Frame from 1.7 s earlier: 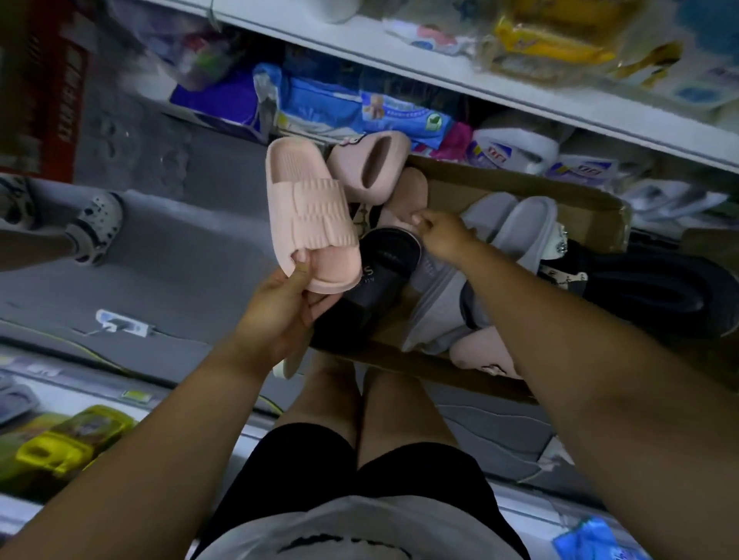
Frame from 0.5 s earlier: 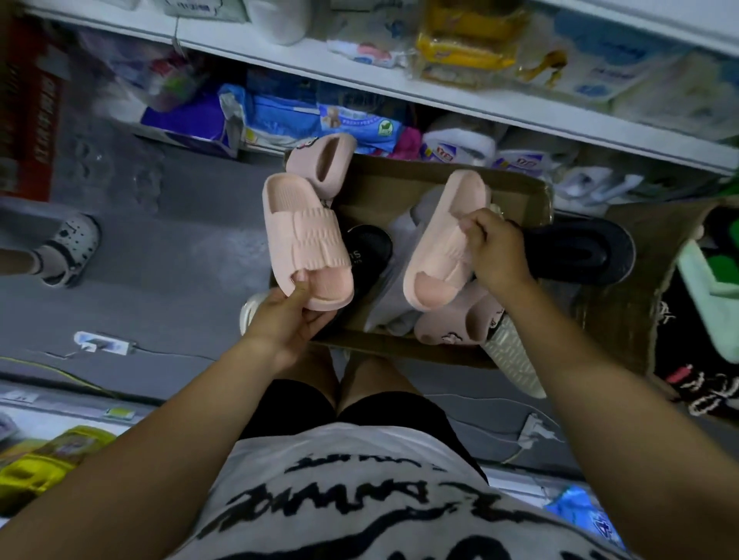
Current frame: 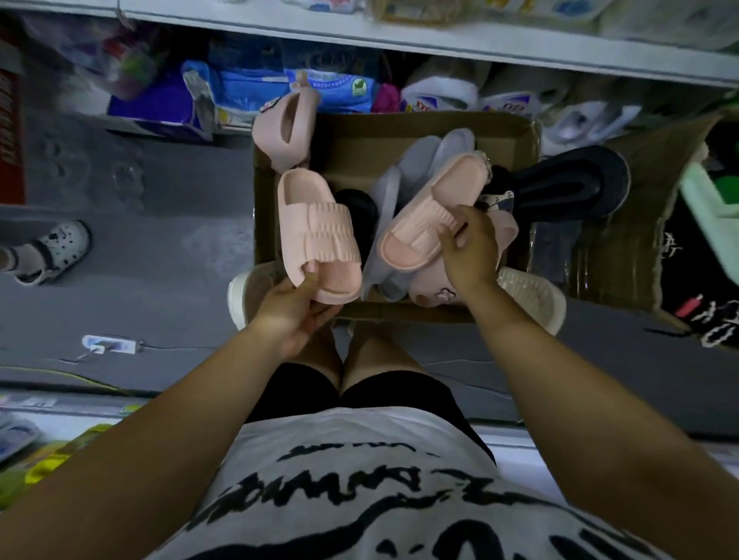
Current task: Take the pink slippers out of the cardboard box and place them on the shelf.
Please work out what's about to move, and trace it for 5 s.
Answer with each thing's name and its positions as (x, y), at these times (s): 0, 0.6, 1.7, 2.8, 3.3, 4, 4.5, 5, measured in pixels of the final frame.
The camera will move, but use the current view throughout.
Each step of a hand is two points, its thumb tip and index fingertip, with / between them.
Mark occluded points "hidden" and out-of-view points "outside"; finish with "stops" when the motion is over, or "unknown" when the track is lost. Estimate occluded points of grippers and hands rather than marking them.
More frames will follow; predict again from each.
pink ribbed slipper: (319, 236) (326, 249) (286, 64) hidden hidden hidden hidden hidden
pink ribbed slipper: (434, 211) (436, 212) (582, 110) hidden hidden hidden hidden hidden
left hand: (319, 264)/(325, 268) (324, 281)/(324, 280) (308, 226)/(247, 121) unknown
right hand: (441, 229)/(452, 214) (407, 259)/(402, 260) (534, 241)/(577, 205) unknown

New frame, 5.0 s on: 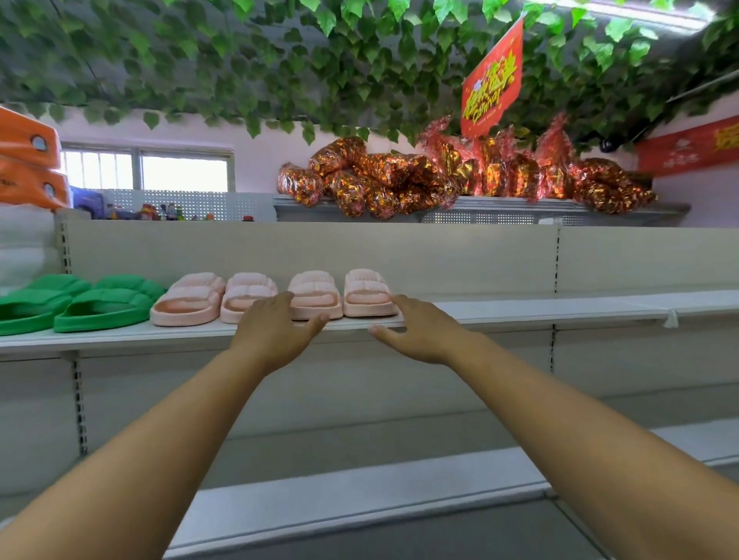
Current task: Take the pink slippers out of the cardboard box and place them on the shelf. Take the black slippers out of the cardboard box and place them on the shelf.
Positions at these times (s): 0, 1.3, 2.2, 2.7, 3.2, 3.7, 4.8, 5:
left hand: (326, 314)/(292, 298) outside outside outside outside outside outside outside
right hand: (370, 328)/(390, 299) outside outside outside outside outside outside outside

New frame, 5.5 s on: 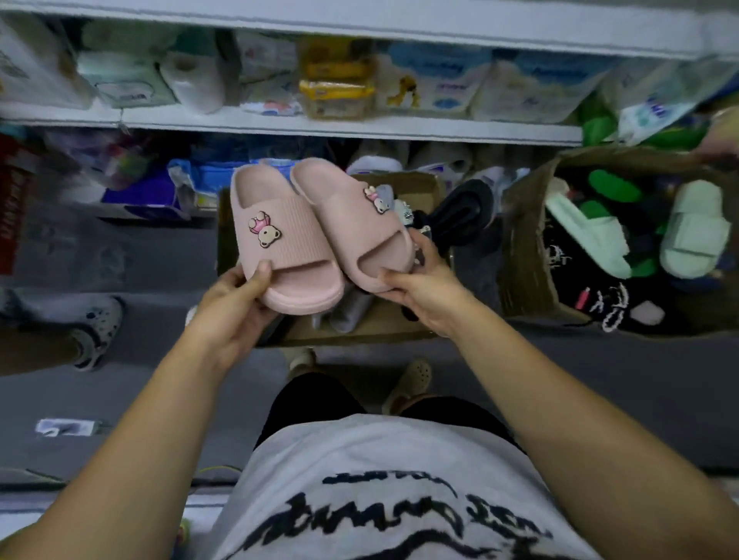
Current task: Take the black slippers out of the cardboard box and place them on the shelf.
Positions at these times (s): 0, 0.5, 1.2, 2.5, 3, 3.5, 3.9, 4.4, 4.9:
pink slipper with bear charm: (283, 239) (466, 170) hidden hidden hidden hidden hidden hidden hidden
pink slipper with bear charm: (353, 224) (554, 173) hidden hidden hidden hidden hidden hidden hidden
left hand: (272, 265)/(272, 262) (473, 241)/(450, 179) unknown
right hand: (377, 273)/(402, 231) (549, 257)/(596, 197) outside unknown

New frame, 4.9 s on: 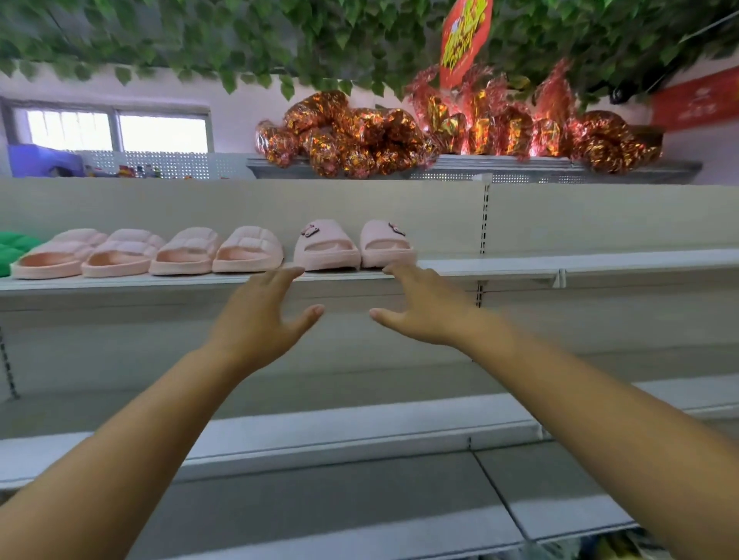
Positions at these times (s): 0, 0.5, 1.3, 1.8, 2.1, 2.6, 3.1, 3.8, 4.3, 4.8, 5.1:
left hand: (321, 305)/(302, 268) (277, 477)/(261, 425) outside outside outside outside outside outside outside outside outside
right hand: (371, 309)/(387, 269) (340, 480)/(359, 409) outside outside outside outside outside outside outside outside outside

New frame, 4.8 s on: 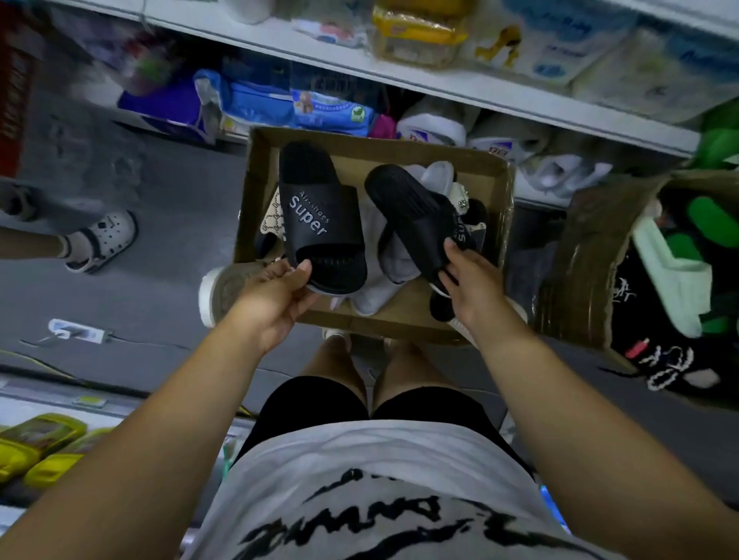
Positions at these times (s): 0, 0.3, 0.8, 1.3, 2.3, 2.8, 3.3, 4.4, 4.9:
black "Super" slipper: (321, 218) (352, 236) (348, 269) (336, 283) outside hidden hidden hidden hidden
black "Super" slipper: (420, 225) (417, 234) (399, 241) (398, 249) outside hidden hidden hidden hidden
left hand: (308, 267)/(315, 260) (339, 279)/(344, 275) (342, 315)/(346, 309) (335, 328)/(339, 320) outside/(713, 159) unknown
right hand: (441, 246)/(443, 248) (451, 272)/(460, 270) (415, 275)/(427, 271) (417, 291)/(419, 285) outside unknown

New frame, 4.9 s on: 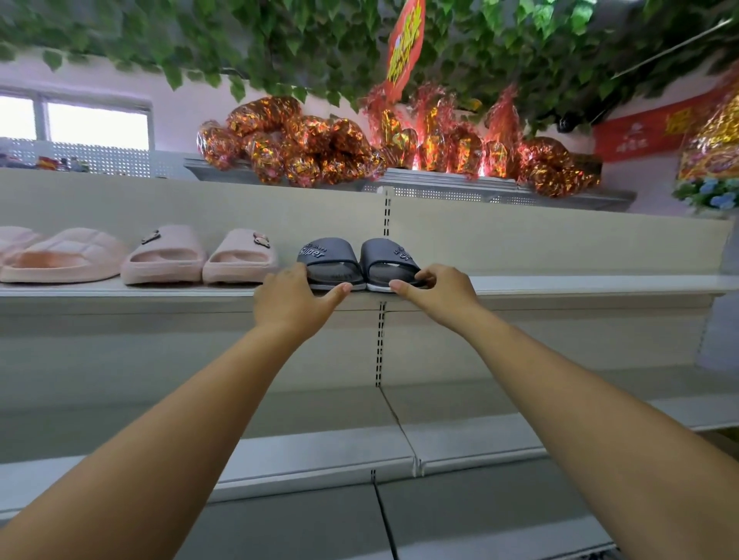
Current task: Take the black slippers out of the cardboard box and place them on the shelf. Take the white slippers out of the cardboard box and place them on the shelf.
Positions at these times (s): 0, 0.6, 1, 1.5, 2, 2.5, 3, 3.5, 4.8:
left hand: (351, 281)/(313, 286) (337, 282)/(306, 278) (325, 328)/(293, 291) (251, 541)/(228, 460) outside outside unknown
right hand: (391, 281)/(413, 285) (386, 284)/(406, 279) (384, 343)/(397, 298) (332, 510)/(347, 426) outside outside outside outside unknown

